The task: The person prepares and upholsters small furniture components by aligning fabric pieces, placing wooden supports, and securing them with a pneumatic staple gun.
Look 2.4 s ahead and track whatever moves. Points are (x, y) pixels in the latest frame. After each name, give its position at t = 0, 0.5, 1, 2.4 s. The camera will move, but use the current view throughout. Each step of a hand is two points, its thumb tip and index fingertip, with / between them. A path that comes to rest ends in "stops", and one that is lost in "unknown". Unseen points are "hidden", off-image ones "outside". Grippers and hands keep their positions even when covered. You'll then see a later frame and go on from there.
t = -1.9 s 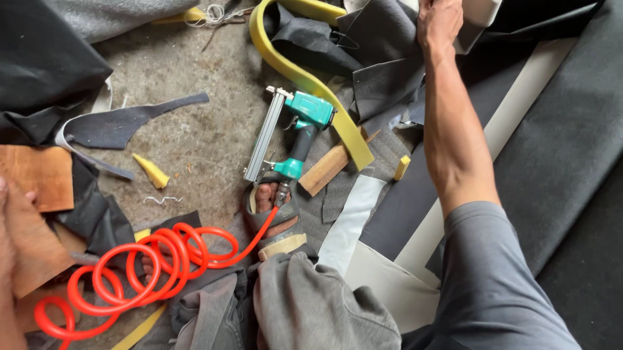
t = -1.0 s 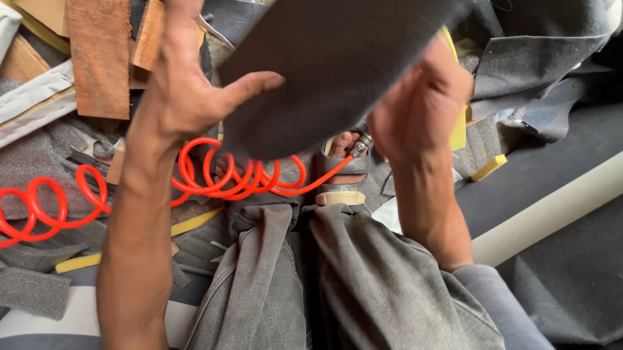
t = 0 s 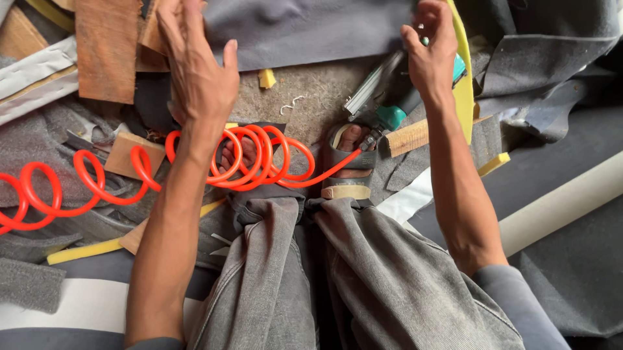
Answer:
teal pneumatic staple gun: (409, 87) (426, 79) (471, 114) (474, 107)
grey fabric piece with white backing: (307, 27) (318, 21) (325, 40) (325, 40)
long wooden plank: (107, 44) (107, 44) (107, 44) (317, 69)
orange coiled air hose: (175, 165) (185, 158) (187, 181) (218, 154)
left hand: (235, 43)/outside (307, 81)/(311, 26) (314, 92)/(313, 44) (282, 101)/(308, 27)
right hand: (410, 21)/(425, 5) (420, 96)/(432, 94) (475, 129)/(470, 122) (355, 96)/(357, 46)

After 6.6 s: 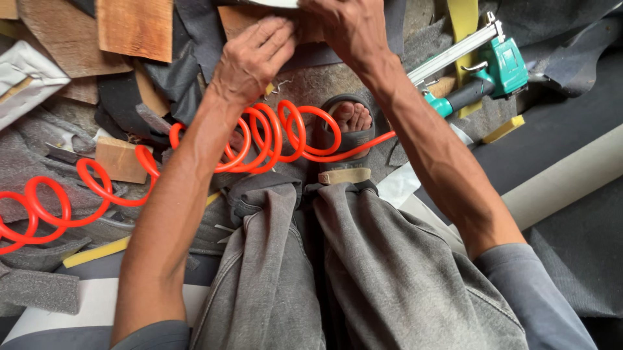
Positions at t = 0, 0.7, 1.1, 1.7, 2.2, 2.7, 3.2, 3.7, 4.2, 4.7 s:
teal pneumatic staple gun: (477, 78) (477, 78) (464, 89) (333, 33) (321, 31) (412, 23) (379, 4) (376, 5) (306, 45) (264, 63)
grey fabric piece with white backing: (302, 34) (294, 17) (285, 31) (241, 23) (242, 20) (264, 23) (254, 20) (252, 17) (261, 48) (255, 50)
long wooden plank: (297, 24) (299, 18) (289, 14) (235, 16) (236, 14) (274, 24) (263, 30) (252, 30) (259, 22) (274, 19)
orange coiled air hose: (190, 156) (190, 156) (194, 165) (165, 195) (174, 189) (161, 182) (183, 173) (196, 175) (192, 192) (201, 192)
left hand: (277, 55)/(287, 39) (290, 33)/outside (290, 24)/outside (289, 23)/outside (297, 22)/(303, 6) (338, 22)/outside (344, 3)/outside (324, 13)/outside (235, 45)/(232, 15) (240, 49)/(230, 24)
right hand: (327, 13)/outside (425, 112)/(453, 102) (461, 102)/(450, 90) (345, 33)/(339, 50) (314, 46)/(320, 46) (427, 38)/(406, 56) (386, 17)/(374, 29) (377, 19)/(373, 26) (308, 53)/(306, 58) (259, 66)/(267, 67)

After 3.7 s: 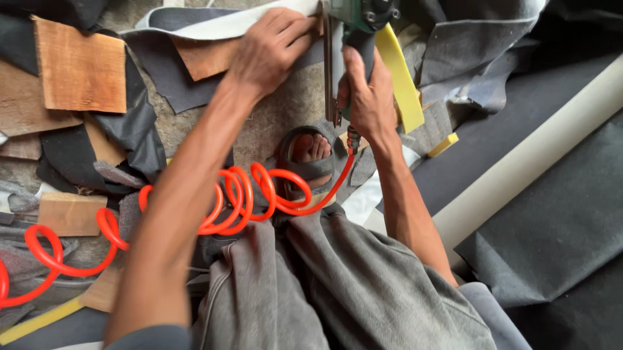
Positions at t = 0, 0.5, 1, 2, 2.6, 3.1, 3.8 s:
teal pneumatic staple gun: (355, 41) (302, 69) (266, 81) (365, 62) (331, 57) (304, 67) (366, 60)
grey fabric piece with white backing: (229, 41) (241, 72) (239, 75) (254, 32) (243, 33) (246, 31) (263, 25)
long wooden plank: (229, 53) (240, 47) (260, 47) (268, 51) (262, 50) (249, 43) (266, 38)
orange coiled air hose: (180, 204) (166, 236) (168, 248) (161, 261) (170, 253) (158, 263) (164, 261)
left hand: (300, 42)/(309, 28) (212, 67)/(213, 39) (221, 72)/(214, 49) (228, 70)/(240, 41) (221, 70)/(232, 49) (222, 75)/(227, 57) (236, 65)/(241, 34)
right hand: (355, 53)/(348, 57) (300, 81)/(292, 84) (258, 93)/(257, 92) (367, 75)/(352, 79) (324, 76)/(318, 76) (298, 84)/(297, 86) (364, 85)/(359, 90)

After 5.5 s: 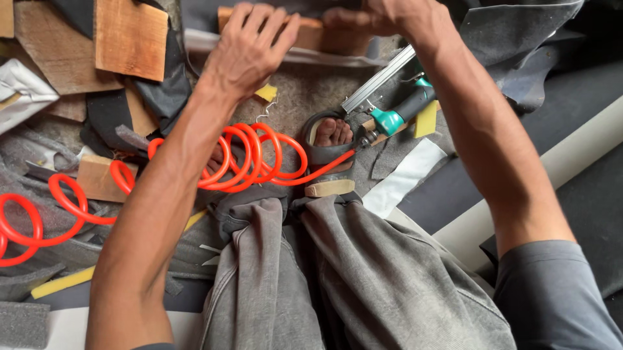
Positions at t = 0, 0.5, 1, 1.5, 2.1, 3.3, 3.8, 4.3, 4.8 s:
teal pneumatic staple gun: (404, 92) (404, 92) (404, 92) (404, 92) (404, 92) (395, 109) (428, 46) outside outside
grey fabric piece with white backing: (292, 49) (281, 36) (269, 62) (269, 58) (260, 40) (277, 34) outside outside outside
long wooden plank: (300, 34) (283, 44) (277, 72) (277, 68) (267, 55) (297, 36) outside outside outside
orange coiled air hose: (180, 165) (180, 165) (180, 165) (180, 165) (180, 165) hidden (86, 251) outside (44, 276)
left hand: (279, 42)/(292, 13) (278, 68)/(283, 14) (271, 90)/(275, 46) (269, 87)/(277, 47) (259, 78)/(268, 60) (279, 58)/(291, 29) (283, 10)/outside (299, 6)/outside (298, 3)/outside
right hand: (346, 17)/(373, 7) (294, 24)/outside (279, 30)/(277, 20) (283, 25)/(278, 20) (289, 50)/(279, 38) (394, 114)/(385, 112) (445, 57)/(409, 81) (332, 11)/(328, 27) (387, 6)/(372, 17)

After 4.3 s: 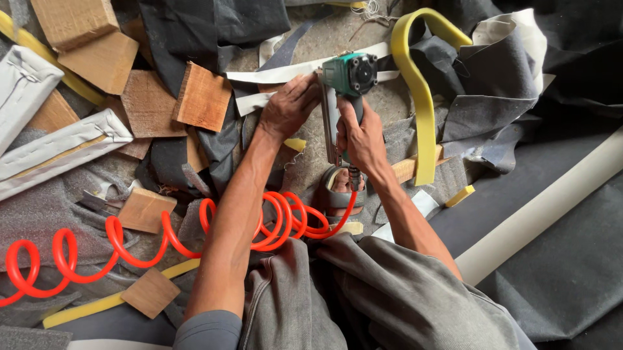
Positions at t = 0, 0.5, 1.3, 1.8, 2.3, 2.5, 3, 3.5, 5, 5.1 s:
teal pneumatic staple gun: (346, 92) (380, 91) (396, 86) (389, 83) (367, 88) (350, 86) (353, 100) (348, 94) (308, 109) (321, 108)
grey fabric piece with white backing: (307, 76) (315, 75) (302, 90) (303, 86) (299, 85) (293, 84) (303, 86) (308, 91) (283, 98) (293, 93)
long wooden plank: (307, 83) (328, 83) (294, 101) (292, 98) (290, 97) (289, 95) (310, 94) (317, 97) (342, 82) (301, 99)
orange coiled air hose: (190, 233) (218, 205) (253, 169) (256, 172) (237, 191) (226, 193) (225, 203) (204, 203) (210, 223) (208, 221)
left hand: (313, 98)/(323, 88) (312, 97)/(326, 85) (339, 90)/(354, 68) (343, 91)/(348, 83) (316, 111)/(326, 99) (313, 111)/(320, 103) (297, 114)/(290, 81) (304, 111)/(308, 80) (287, 118)/(292, 112) (286, 117)/(291, 109)
right hand: (341, 100)/(337, 110) (376, 98)/(366, 105) (395, 94)/(383, 104) (383, 91)/(376, 102) (360, 99)/(354, 105) (346, 99)/(340, 109) (357, 107)/(348, 114) (355, 99)/(347, 108) (311, 120)/(313, 126) (330, 119)/(328, 127)

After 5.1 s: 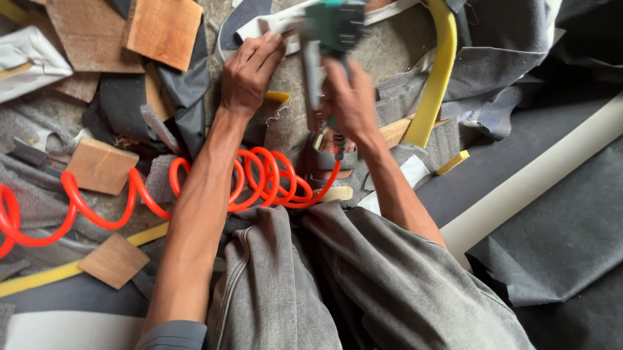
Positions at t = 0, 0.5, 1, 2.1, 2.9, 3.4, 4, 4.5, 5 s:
teal pneumatic staple gun: (329, 47) (417, 110) stops
grey fabric piece with white backing: (287, 21) (305, 15) (364, 87) (379, 94) (372, 98) (379, 93) (353, 79) (340, 78) (326, 83)
long wooden plank: (297, 31) (320, 22) (359, 99) hidden hidden hidden (342, 117) (326, 111) (314, 102)
orange coiled air hose: (180, 187) (160, 184) stops
left hand: (276, 54)/(283, 44) (283, 55)/outside (362, 95)/(370, 43) (350, 92)/(362, 79) (359, 111)/(358, 95) (370, 110)/(372, 98) (315, 79)/(328, 65) (319, 84)/(339, 58) (305, 41)/(338, 13)
right hand: (333, 63)/(327, 73) (384, 126)/(379, 132) (355, 104)/(354, 67) (409, 110)/(408, 103) (386, 111)/(378, 81) (383, 103)/(382, 86) (369, 95)/(392, 44) (346, 84)/(347, 73) (330, 47)/(330, 37)

